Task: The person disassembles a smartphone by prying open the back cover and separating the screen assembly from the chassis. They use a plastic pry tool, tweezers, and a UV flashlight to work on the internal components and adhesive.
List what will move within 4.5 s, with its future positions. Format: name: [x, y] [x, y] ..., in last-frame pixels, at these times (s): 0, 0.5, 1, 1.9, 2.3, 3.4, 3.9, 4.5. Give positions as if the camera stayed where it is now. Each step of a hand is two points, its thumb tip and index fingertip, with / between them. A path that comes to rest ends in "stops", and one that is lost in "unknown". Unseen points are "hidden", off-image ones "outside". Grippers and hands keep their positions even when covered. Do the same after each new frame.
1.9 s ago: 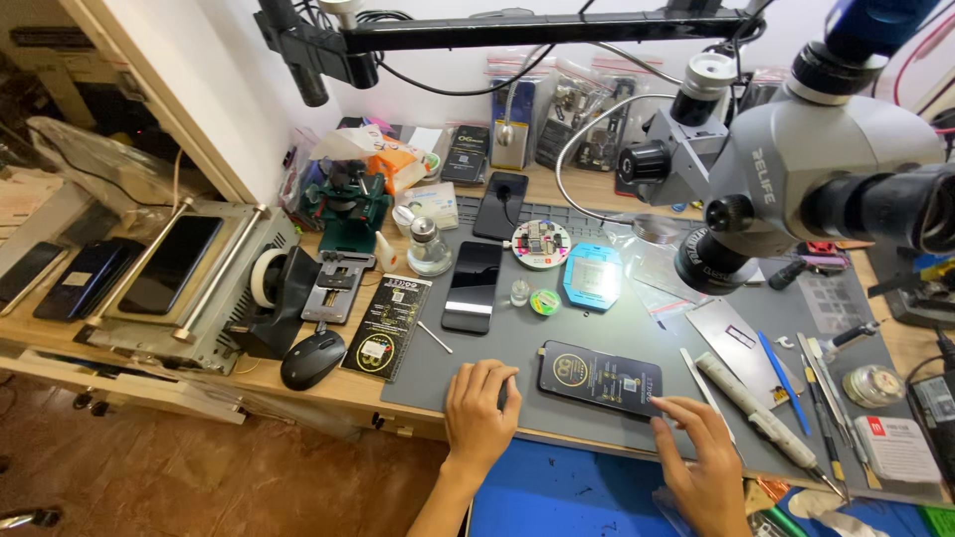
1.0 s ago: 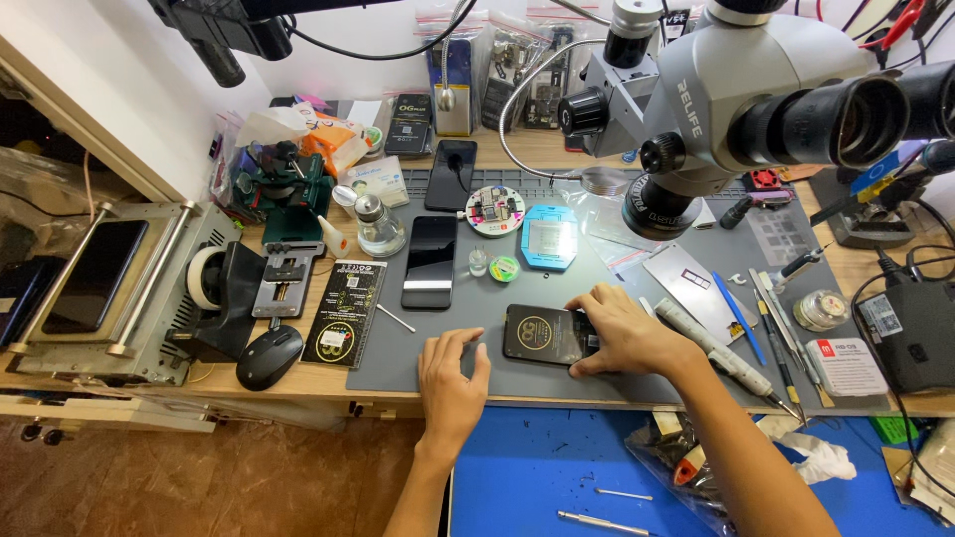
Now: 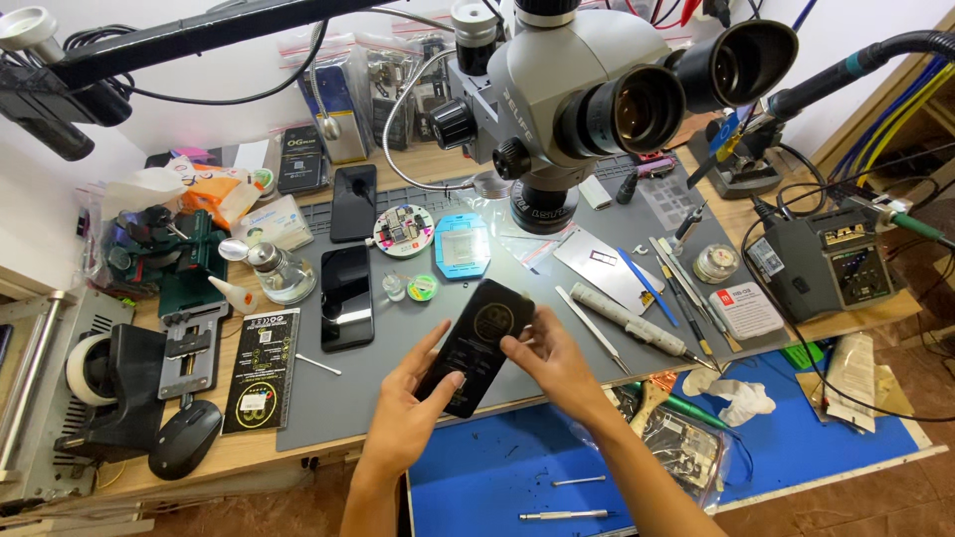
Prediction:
smartphone with printed black screen film: [476, 348] [460, 345] [431, 349] [428, 344] [429, 344] [425, 346] [428, 352] [456, 338]
left hand: [457, 374]/[447, 321] [406, 355]/[388, 336] [420, 327]/[364, 309] [441, 329]/[377, 308] [439, 329]/[379, 311] [441, 330]/[381, 316] [431, 330]/[371, 320] [363, 366]/[407, 356]
right hand: [503, 340]/[505, 319] [508, 355]/[515, 345] [501, 346]/[484, 343] [478, 354]/[475, 356] [477, 354]/[474, 356] [472, 355]/[480, 361] [468, 348]/[469, 356] [509, 313]/[500, 311]

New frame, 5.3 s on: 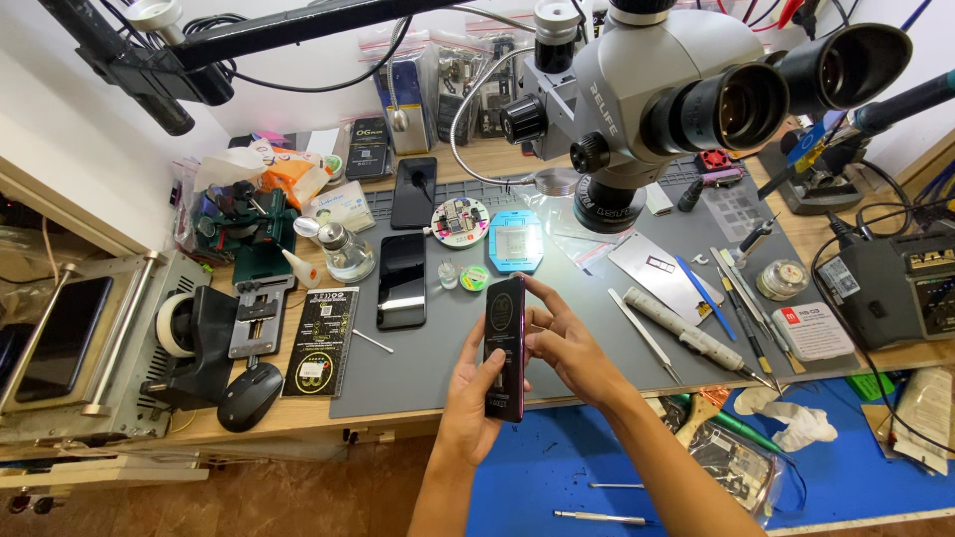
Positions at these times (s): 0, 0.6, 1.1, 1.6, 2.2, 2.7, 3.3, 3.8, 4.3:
smartphone with printed black screen film: [504, 351] [507, 351] [496, 341] [533, 341] [534, 336] [531, 335] [525, 336] stops
left hand: [500, 352]/[488, 314] [506, 355]/[484, 312] [495, 346]/[472, 320] [499, 330]/[491, 292] [497, 318]/[495, 283] [493, 323]/[487, 287] [493, 331]/[483, 293] [494, 332]/[486, 299] [491, 332]/[491, 316]
right hand: [527, 340]/[514, 278] [532, 343]/[517, 276] [528, 335]/[515, 295] [526, 376]/[530, 303] [527, 376]/[541, 298] [529, 383]/[542, 294] [523, 385]/[533, 295] stops

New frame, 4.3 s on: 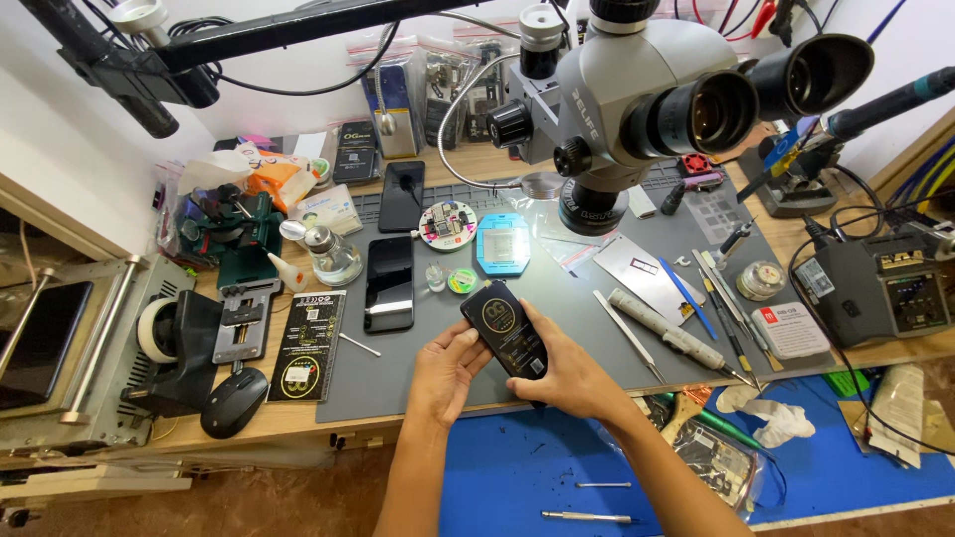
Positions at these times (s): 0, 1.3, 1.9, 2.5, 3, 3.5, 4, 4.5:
left hand: [478, 334]/[479, 318] [483, 339]/[475, 332] [475, 338]/[472, 330] [467, 324]/[463, 294] [472, 323]/[468, 298] [470, 324]/[465, 300] [470, 328]/[466, 304] [475, 325]/[471, 295]

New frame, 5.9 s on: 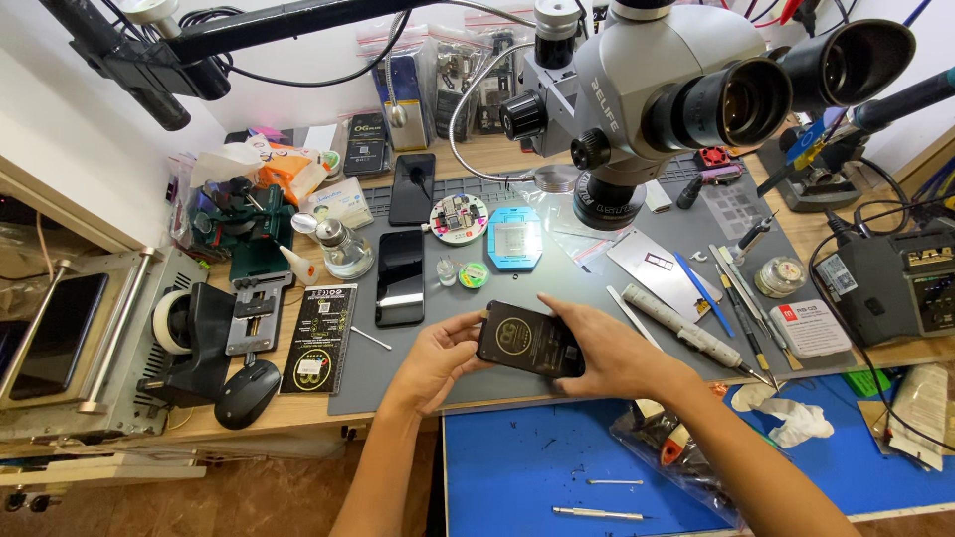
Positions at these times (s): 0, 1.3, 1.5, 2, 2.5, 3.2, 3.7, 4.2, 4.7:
smartphone with printed black screen film: [534, 342] [546, 315] [550, 317] [554, 317] [539, 333] [542, 327] [544, 325] [498, 310] [502, 307]
left hand: [479, 352]/[490, 314] [498, 348]/[494, 332] [499, 349]/[501, 342] [516, 361]/[517, 356] [515, 355]/[509, 315] [504, 325]/[509, 311] [532, 342]/[526, 313] [516, 313]/[475, 295] [529, 319]/[472, 292]
right hand: [561, 385]/[541, 298] [549, 294]/[601, 280] [545, 287]/[596, 278] [521, 297]/[589, 260] [509, 304]/[549, 260] [520, 271]/[529, 260] [531, 284]/[552, 259] [542, 356]/[527, 348] [540, 359]/[532, 340]

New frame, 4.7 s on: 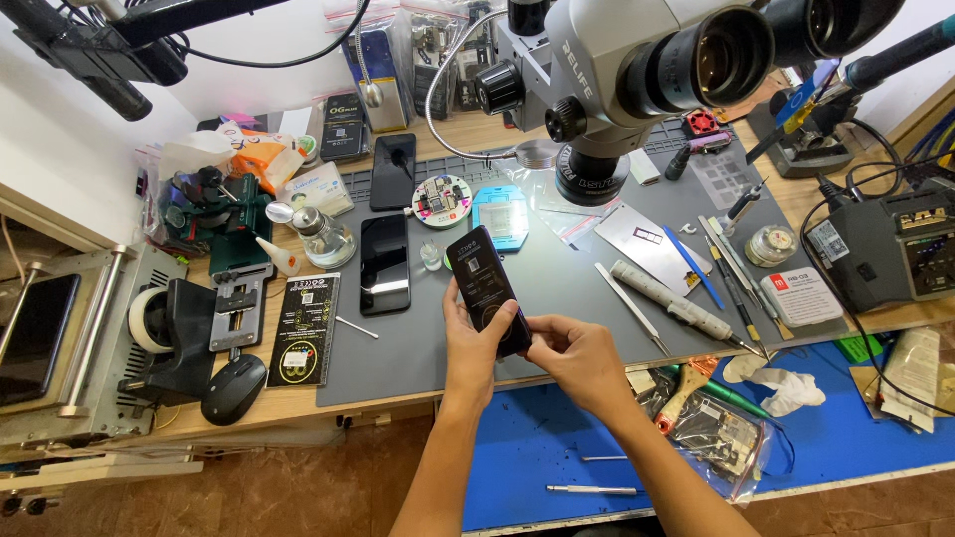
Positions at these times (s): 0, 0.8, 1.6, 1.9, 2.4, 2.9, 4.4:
blue plastic pry tool: [694, 267] [694, 267] [694, 267] [694, 267] [694, 267] [692, 263] [606, 339]
left hand: [515, 302]/[457, 276] [506, 307]/[456, 268] [514, 306]/[453, 265] [515, 307]/[455, 264] [506, 301]/[462, 267] [509, 297]/[492, 281] [516, 297]/[482, 273]
right hand: [528, 342]/[519, 322] [520, 332]/[513, 325] [521, 327]/[521, 325] [524, 332]/[520, 328] [518, 323]/[515, 321] [708, 290]/[717, 286] [553, 336]/[552, 327]

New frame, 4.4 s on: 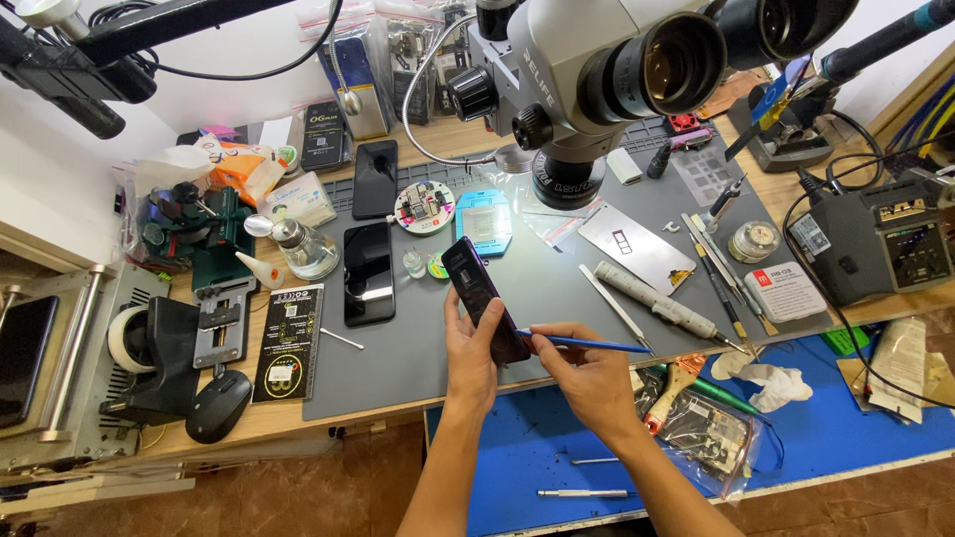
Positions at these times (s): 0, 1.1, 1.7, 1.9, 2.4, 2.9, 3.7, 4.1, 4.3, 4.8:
blue plastic pry tool: [588, 343] [608, 318] [556, 357] [553, 357] [544, 352] [547, 343] [550, 331] [555, 325] [553, 327] [599, 311]
left hand: [498, 303]/[465, 280] [490, 304]/[469, 279] [501, 307]/[472, 271] [504, 310]/[466, 272] [506, 307]/[461, 268] [494, 303]/[445, 275] [510, 312]/[448, 276] [514, 316]/[451, 275] [513, 315]/[453, 275] [503, 307]/[461, 276]
right hand: [535, 342]/[534, 332] [596, 336]/[576, 293] [538, 355]/[523, 344] [532, 355]/[519, 343] [525, 349]/[518, 334] [519, 338]/[509, 334] [525, 337]/[521, 332] [526, 339]/[526, 341] [525, 336]/[525, 340] [636, 282]/[638, 264]

